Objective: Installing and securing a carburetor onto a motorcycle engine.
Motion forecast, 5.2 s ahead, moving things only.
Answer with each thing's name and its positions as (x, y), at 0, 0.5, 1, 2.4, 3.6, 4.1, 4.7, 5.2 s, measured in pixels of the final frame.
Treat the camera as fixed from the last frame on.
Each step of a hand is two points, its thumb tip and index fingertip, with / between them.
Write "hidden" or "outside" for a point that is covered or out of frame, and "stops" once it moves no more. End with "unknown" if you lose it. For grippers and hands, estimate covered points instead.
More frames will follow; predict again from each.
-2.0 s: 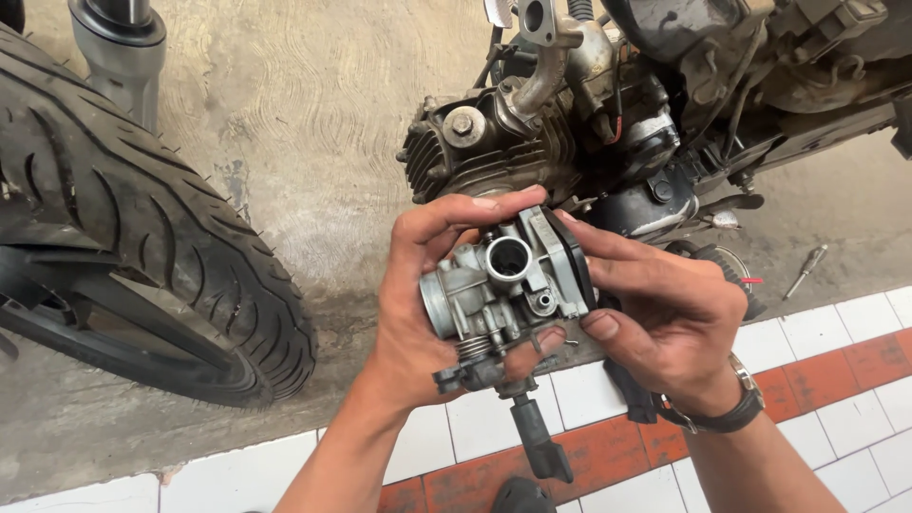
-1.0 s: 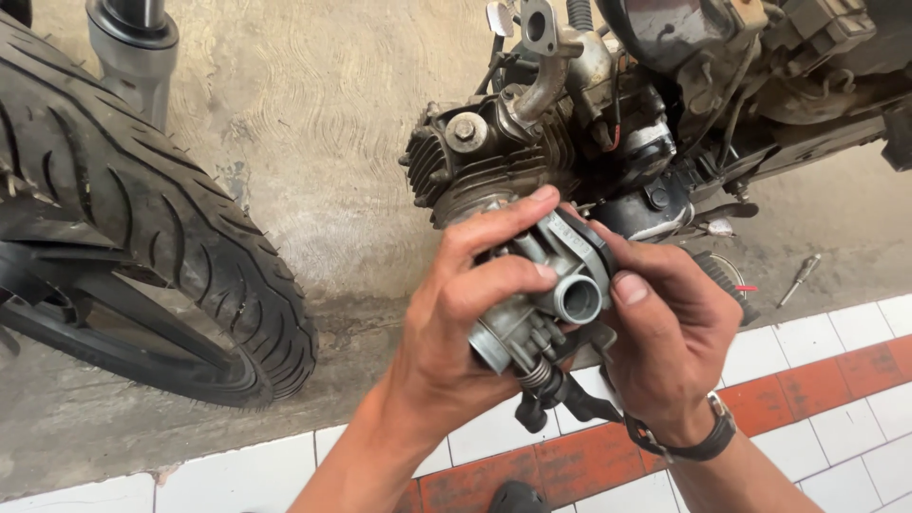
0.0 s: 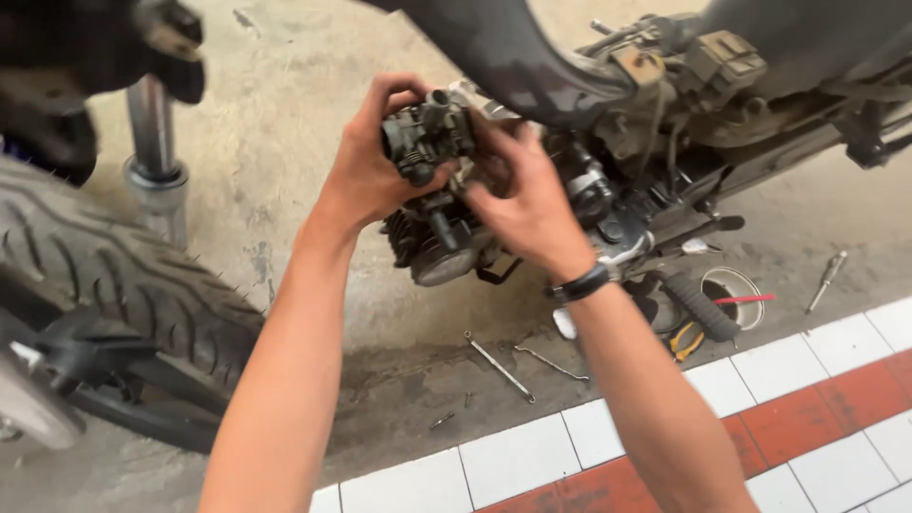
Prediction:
gray metal carburetor: (425, 140) (436, 136) (428, 137) (333, 189) (367, 199) (362, 199) stops
black carburetor spacer gasket: (469, 128) (480, 125) (470, 126) (453, 119) (469, 220) (462, 228) (479, 205) (524, 193)
left hand: (450, 169)/(421, 93) (460, 163)/(432, 94) (459, 162)/(431, 87) (324, 180)/(315, 141) (355, 203)/(354, 149) (345, 205)/(351, 153) stops
right hand: (470, 187)/(467, 114) (466, 171)/(477, 111) (477, 169)/(487, 100) (487, 177)/(456, 92) (483, 214)/(468, 202) (475, 235)/(462, 222) (490, 212)/(484, 196) (536, 208)/(525, 196)

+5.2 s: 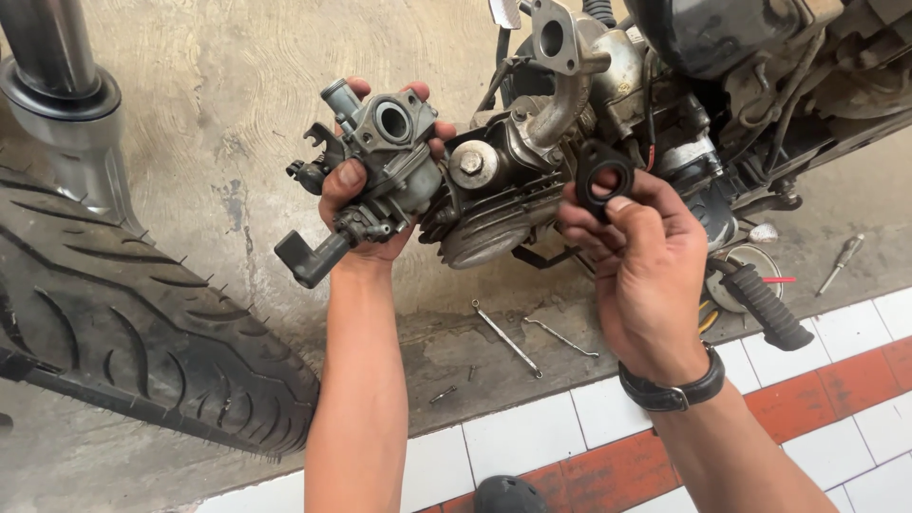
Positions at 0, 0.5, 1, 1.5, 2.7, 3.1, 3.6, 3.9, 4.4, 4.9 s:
gray metal carburetor: (378, 161) (376, 157) (376, 156) (375, 156) (368, 170) (436, 235) (483, 262) (489, 272) (494, 281) (499, 289)
black carburetor spacer gasket: (604, 178) (602, 172) (599, 177) (591, 184) (608, 161) (620, 168) (632, 165) (570, 234) (561, 262) (571, 273)
left hand: (356, 168)/(366, 91) (352, 166)/(362, 87) (352, 163)/(363, 87) (352, 163)/(364, 88) (342, 171)/(366, 97) (366, 225)/(453, 161) (424, 247)/(504, 182) (442, 263)/(512, 187) (458, 274)/(518, 187) (477, 295)/(510, 183)
right hand: (618, 201)/(604, 182) (629, 189)/(605, 170) (611, 204)/(600, 181) (603, 209)/(590, 188) (606, 192)/(585, 195) (630, 201)/(607, 209) (639, 209)/(630, 182) (610, 237)/(630, 214) (575, 294)/(597, 252) (581, 312)/(590, 225)

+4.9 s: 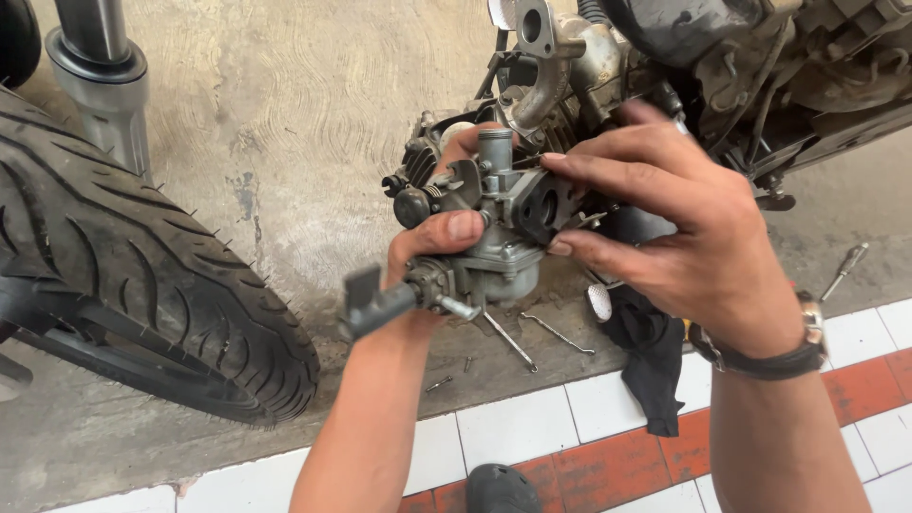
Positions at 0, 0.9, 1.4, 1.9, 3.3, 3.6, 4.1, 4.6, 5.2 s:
gray metal carburetor: (484, 228) (502, 200) (454, 134) (462, 136) (461, 59) (466, 64) (476, 71) (469, 62) (463, 56)
black carburetor spacer gasket: (544, 205) (575, 166) (491, 77) (510, 83) (514, 39) (517, 40) (531, 56) (524, 49) (520, 47)
left hand: (462, 221)/(497, 139) (554, 240)/(486, 133) (507, 155)/(439, 64) (516, 156)/(448, 70) (500, 93)/outside (498, 100)/outside (503, 112)/(475, 8) (498, 100)/outside (503, 89)/(482, 21)
right hand: (556, 246)/(558, 155) (577, 217)/(587, 157) (526, 124)/(515, 76) (549, 113)/(536, 96) (532, 117)/(521, 46) (523, 122)/(527, 30) (551, 138)/(539, 55) (530, 93)/(545, 43) (529, 92)/(540, 40)

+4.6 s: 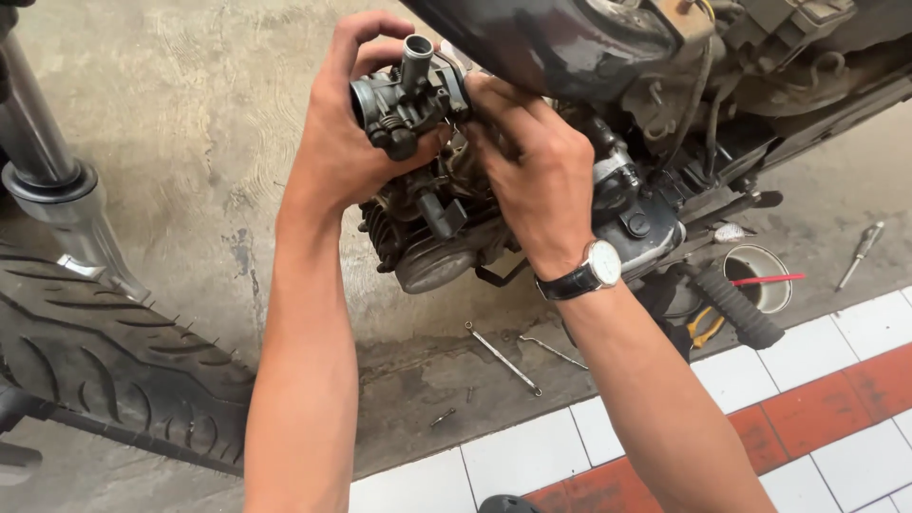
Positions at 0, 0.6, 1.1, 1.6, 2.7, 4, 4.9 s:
gray metal carburetor: (403, 107) (396, 102) (405, 107) (406, 105) (345, 225) (392, 266) (364, 153)
black carburetor spacer gasket: (456, 86) (450, 85) (461, 92) (457, 93) (529, 182) (467, 235) (423, 112)
left hand: (443, 136)/(404, 45) (443, 126)/(409, 64) (443, 127)/(416, 77) (450, 125)/(406, 78) (404, 242)/(349, 178) (431, 301)/(401, 206) (423, 171)/(348, 90)
right hand: (472, 126)/(474, 77) (471, 125)/(467, 77) (575, 417)/(572, 405) (554, 399)/(550, 384) (519, 220)/(562, 153) (480, 228)/(470, 181) (442, 153)/(437, 102)

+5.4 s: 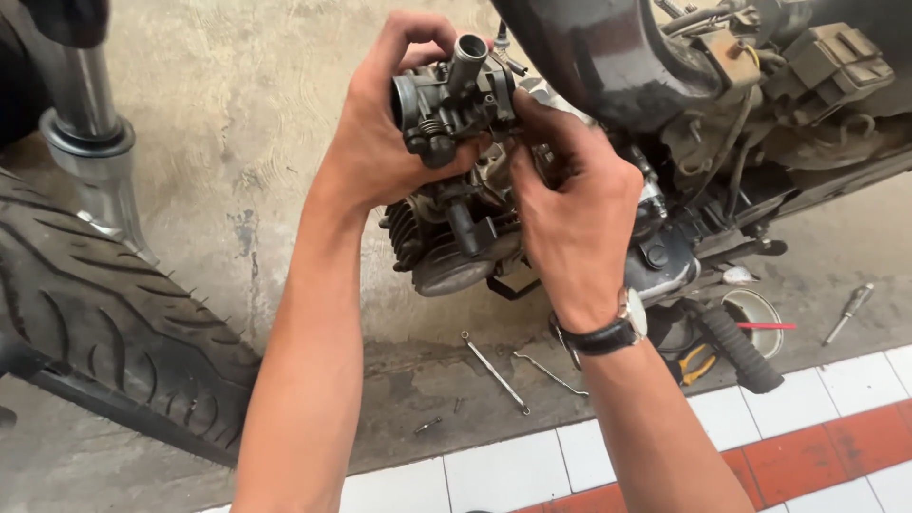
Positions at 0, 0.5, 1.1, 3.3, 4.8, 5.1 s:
gray metal carburetor: (447, 107) (457, 108) (460, 107) hidden (448, 65) (449, 71)
black carburetor spacer gasket: (509, 90) (512, 95) (512, 96) hidden (508, 50) (504, 56)
long metal mounting bolt: (428, 425) (428, 425) (428, 425) hidden (598, 114) (561, 96)
left hand: (476, 144)/(449, 53) (485, 143)/(463, 67) (491, 149)/(479, 51) unknown
right hand: (515, 142)/(526, 92) (516, 136)/(522, 101) (517, 141)/(524, 104) (442, 383)/(438, 381) (626, 126)/(635, 120) (613, 100)/(620, 98)

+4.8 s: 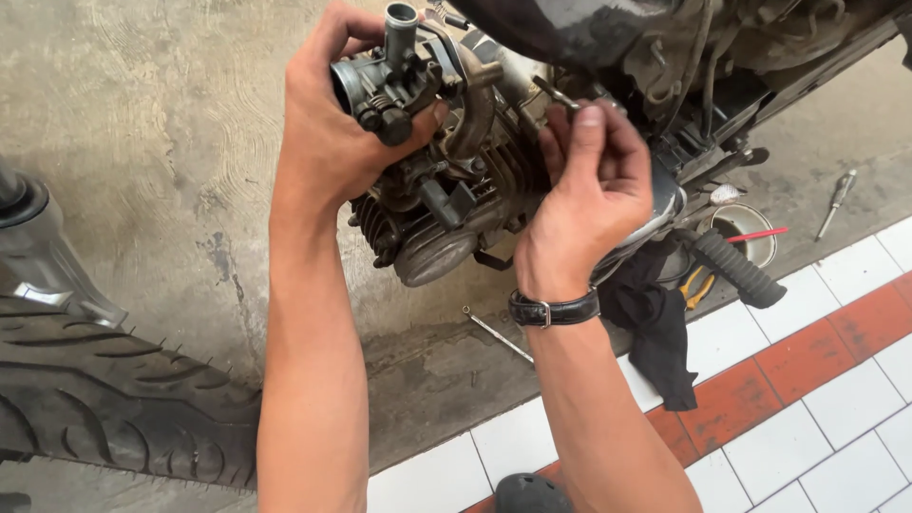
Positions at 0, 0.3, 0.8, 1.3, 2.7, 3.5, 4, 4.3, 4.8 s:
long metal mounting bolt: (556, 94) (516, 82) (527, 81) (521, 74) (512, 73) (506, 70) (511, 66) (506, 71) (502, 67)
right hand: (586, 112)/(595, 102) (569, 85)/(576, 80) (567, 77)/(572, 80) (557, 88)/(557, 80) (530, 74)/(511, 65) (532, 67)/(509, 63) (537, 61)/(511, 70) (536, 65)/(511, 71) (527, 71)/(504, 71)

